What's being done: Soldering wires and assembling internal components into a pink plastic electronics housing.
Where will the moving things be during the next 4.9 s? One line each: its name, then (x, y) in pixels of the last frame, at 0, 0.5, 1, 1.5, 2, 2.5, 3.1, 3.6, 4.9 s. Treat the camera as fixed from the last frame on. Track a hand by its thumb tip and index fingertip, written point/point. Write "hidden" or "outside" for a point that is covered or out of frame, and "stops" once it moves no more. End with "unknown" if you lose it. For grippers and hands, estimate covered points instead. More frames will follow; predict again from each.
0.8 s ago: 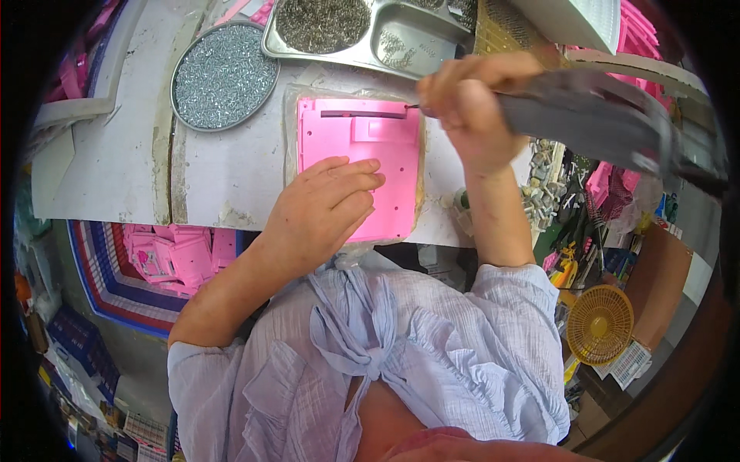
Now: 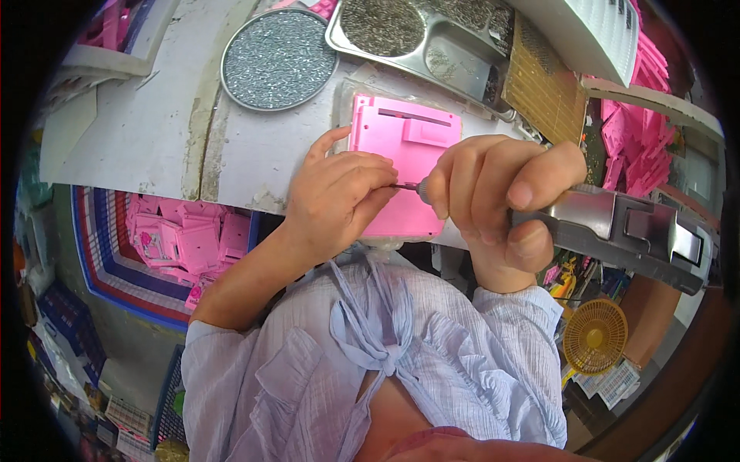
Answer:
grey electric screwdriver: (584, 225) (523, 67) (519, 98) (552, 201) (537, 222) (483, 264) (491, 304) (449, 323) (616, 277)
small silver screw: (393, 185) (352, 96) hidden hidden hidden hidden hidden hidden hidden
small silver screw: hidden hidden hidden (347, 165) (334, 215) hidden hidden hidden hidden
left hand: (389, 192)/(388, 177) (285, 69)/(282, 65) (291, 63)/(278, 66) (358, 171)/(356, 163) (302, 88)/(289, 78) (313, 118)/(298, 117) (348, 220)/(347, 206) (348, 227)/(373, 189) (404, 140)/(420, 110)
right hand: (527, 258)/(522, 194) (411, 54)/(418, 40) (378, 94)/(407, 87) (490, 189)/(460, 106) (427, 224)/(440, 166) (342, 223)/(360, 211) (397, 302)/(412, 227) (339, 280)/(359, 264) (585, 254)/(594, 219)

